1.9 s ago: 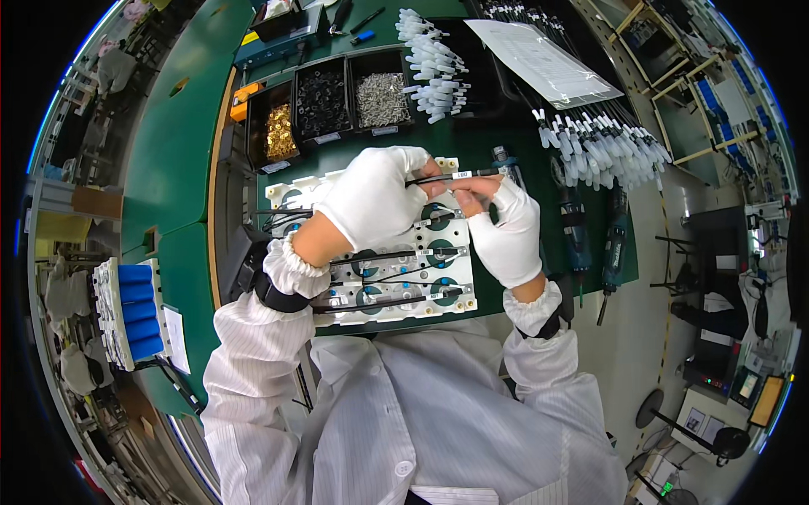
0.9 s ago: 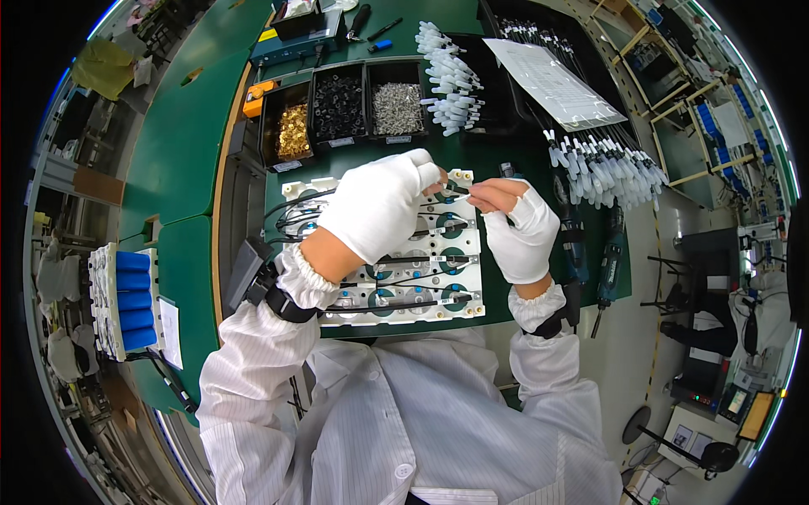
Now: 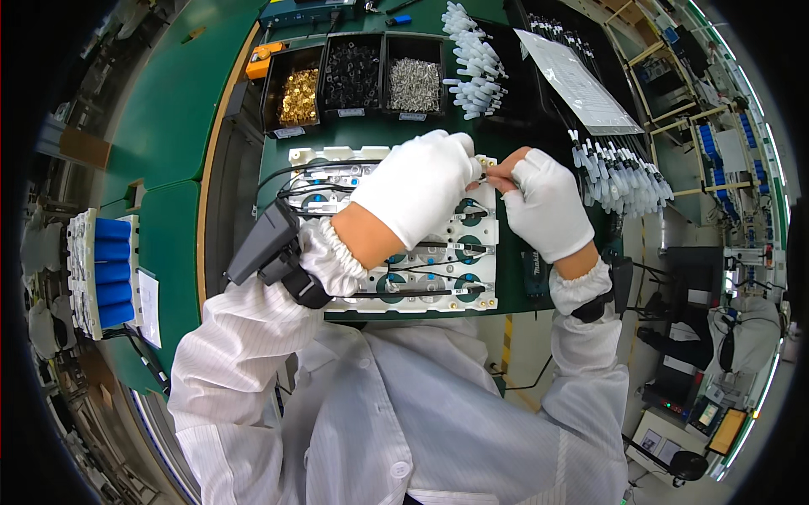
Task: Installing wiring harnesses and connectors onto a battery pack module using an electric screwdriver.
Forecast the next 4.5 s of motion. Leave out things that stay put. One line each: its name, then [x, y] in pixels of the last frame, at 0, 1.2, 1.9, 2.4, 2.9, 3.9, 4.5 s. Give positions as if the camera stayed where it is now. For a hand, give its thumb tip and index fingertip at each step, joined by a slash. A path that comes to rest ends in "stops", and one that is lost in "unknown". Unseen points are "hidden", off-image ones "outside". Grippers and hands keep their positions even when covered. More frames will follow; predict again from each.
battery pack module with black wires: [398, 246] [398, 246] [398, 246] [398, 246] [398, 246] [398, 246] [399, 213]
teal electric screwdriver: [531, 259] [636, 184] [625, 155] [628, 149] [626, 175] [557, 223] [549, 228]
left hand: [465, 181]/[462, 171] [467, 188]/[472, 178] [463, 187]/[470, 176] [482, 212]/[481, 204] [474, 214]/[477, 214] [369, 216]/[373, 196] [291, 163]/[316, 145]
right hand: [502, 181]/[501, 175] [634, 207]/[591, 149] [612, 171]/[564, 136] [647, 157]/[587, 112] [627, 192]/[564, 160] [530, 276]/[550, 257] [447, 290]/[459, 255]

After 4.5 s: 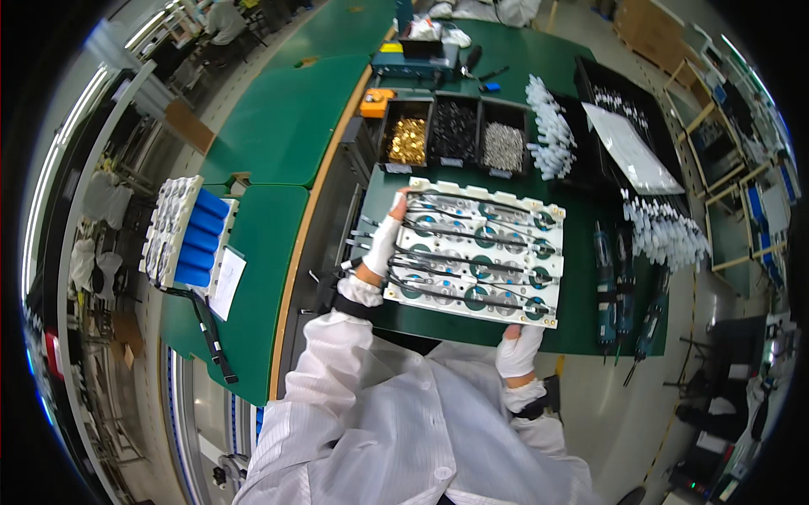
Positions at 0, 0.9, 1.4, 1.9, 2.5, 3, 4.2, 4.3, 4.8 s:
battery pack module with black wires: [478, 252] [486, 236] [492, 240] [478, 274] stops
teal electric screwdriver with taped grip: [652, 316] [652, 316] [652, 316] [652, 316] [654, 308] [680, 366] [345, 109] [370, 105] [416, 168]
left hand: [397, 196]/[416, 187] [420, 241]/[410, 256] [422, 251]/[414, 274] [405, 260]/[415, 274] [325, 266]/[334, 279] [391, 375]/[386, 356] [386, 331]/[379, 322] [381, 370]/[383, 360] [378, 229]/[378, 220]
right hand: [508, 324]/[521, 298] [554, 253]/[561, 268] [560, 288]/[563, 273] [553, 255]/[551, 285] [645, 315]/[658, 327] [688, 365]/[684, 359] [443, 118]/[386, 133] [492, 114]/[391, 123] [499, 236]/[413, 163]

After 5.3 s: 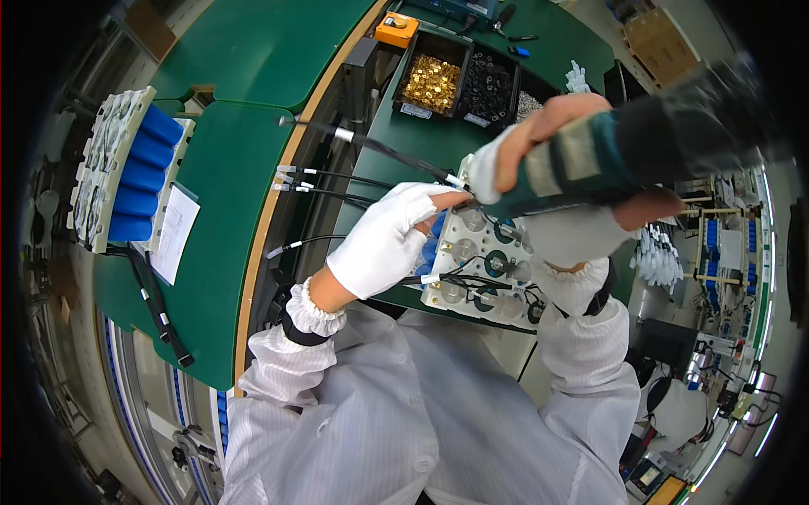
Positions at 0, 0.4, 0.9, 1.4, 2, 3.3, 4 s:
teal electric screwdriver with taped grip: [619, 149] [644, 224] [665, 409] [548, 456] [648, 337] [621, 313] [621, 313]
left hand: [422, 226]/[461, 199] [418, 250]/[461, 232] [420, 272]/[457, 252] [413, 283]/[436, 278] [401, 260]/[437, 250] [441, 234]/[419, 239] [448, 194]/[461, 185]
right hand: [678, 244]/[549, 126] [642, 278]/[546, 192] [696, 381]/[606, 291] [603, 409]/[479, 289] [625, 349]/[625, 357] [421, 327]/[447, 324] [500, 211]/[507, 209]

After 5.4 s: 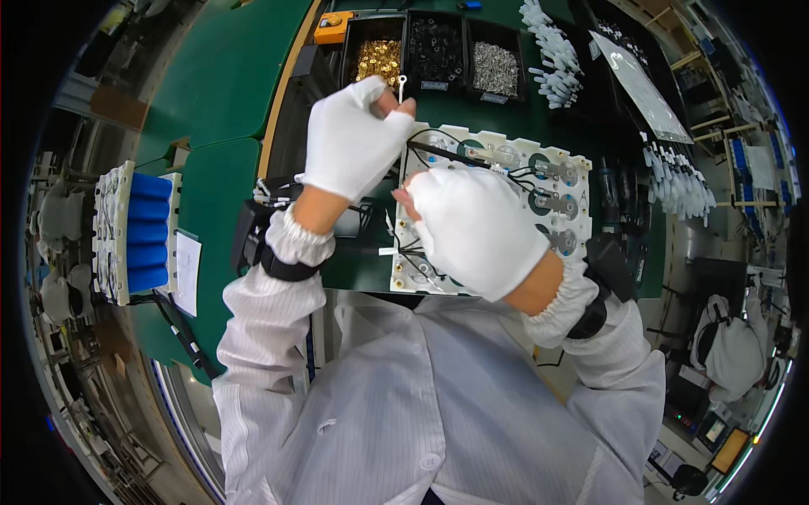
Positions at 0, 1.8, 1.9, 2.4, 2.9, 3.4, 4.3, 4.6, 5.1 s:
small gold connector: hidden hidden hidden [358, 59] [466, 275] [457, 300] [453, 230] [462, 216] [524, 197]
left hand: [411, 107]/[387, 120] [372, 70]/[360, 70] [372, 71]/[358, 71] [355, 52]/[363, 52] [450, 269]/[448, 263] [457, 297]/[443, 297] [442, 223]/[442, 229] [455, 213]/[451, 217] [378, 68]/[386, 64]
right hand: [410, 201]/[432, 210] [392, 283]/[394, 278] [392, 283]/[395, 278] [393, 272]/[395, 264] [471, 282]/[482, 265] [468, 303]/[473, 290] [477, 239]/[460, 219] [475, 235]/[471, 211] [523, 210]/[534, 203]

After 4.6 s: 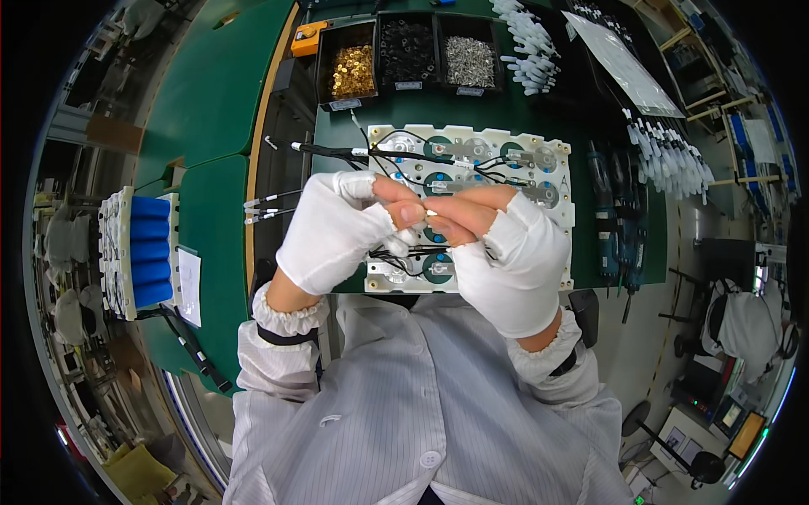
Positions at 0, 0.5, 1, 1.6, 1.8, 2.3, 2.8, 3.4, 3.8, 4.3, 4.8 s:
small gold connector: [429, 212] [486, 188] [574, 224] [510, 244] [488, 251] [430, 269] [421, 278] [420, 264] [415, 255] [369, 231] hidden
left hand: [421, 210]/[420, 214] [333, 77]/[345, 71] [337, 43]/[336, 49] [358, 312]/[369, 299] [365, 289]/[377, 272] [401, 283]/[391, 275] [404, 275]/[399, 267] [410, 281]/[402, 272] [408, 280]/[402, 275] [341, 255]/[347, 238] [396, 237]/[392, 236]
right hand: [444, 230]/[433, 207] [489, 201]/[496, 192] [570, 235]/[580, 224] [451, 316]/[434, 299] [447, 302]/[431, 282] [431, 278]/[428, 264] [435, 285]/[423, 270] [427, 277]/[426, 262] [426, 267]/[424, 254] [398, 269]/[392, 264] [413, 255]/[416, 241]

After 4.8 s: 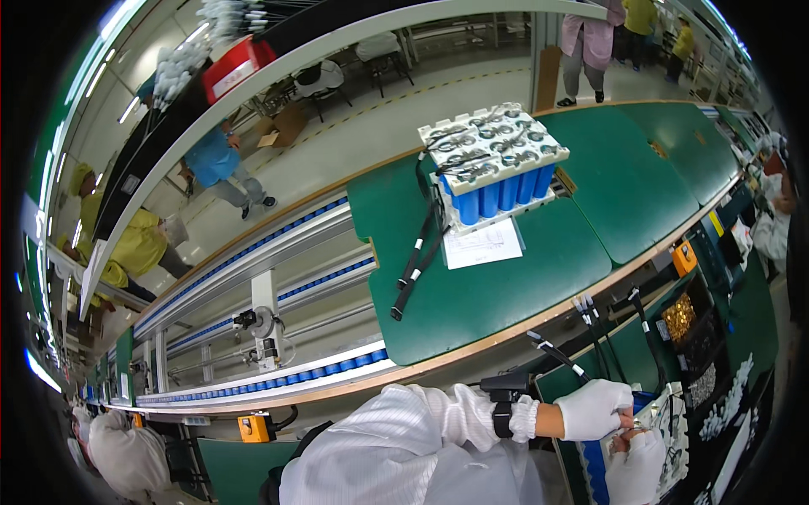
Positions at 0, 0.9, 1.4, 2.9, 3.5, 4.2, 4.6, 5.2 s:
small gold connector: hidden hidden hidden hidden hidden [660, 426] [651, 430] [648, 410]
left hand: [624, 425]/[620, 421] [634, 405]/[629, 403] [625, 417]/[624, 415] [656, 402]/[649, 408] [658, 404]/[650, 409] [619, 419]/[634, 415] [615, 425]/[626, 427] [632, 418]/[626, 413]
right hand: [618, 441]/[624, 437] [625, 433]/[633, 429] [645, 425]/[651, 425] [663, 416]/[668, 404] [658, 415]/[660, 404] [661, 433]/[663, 428] [651, 436]/[656, 430] [645, 420]/[653, 411]

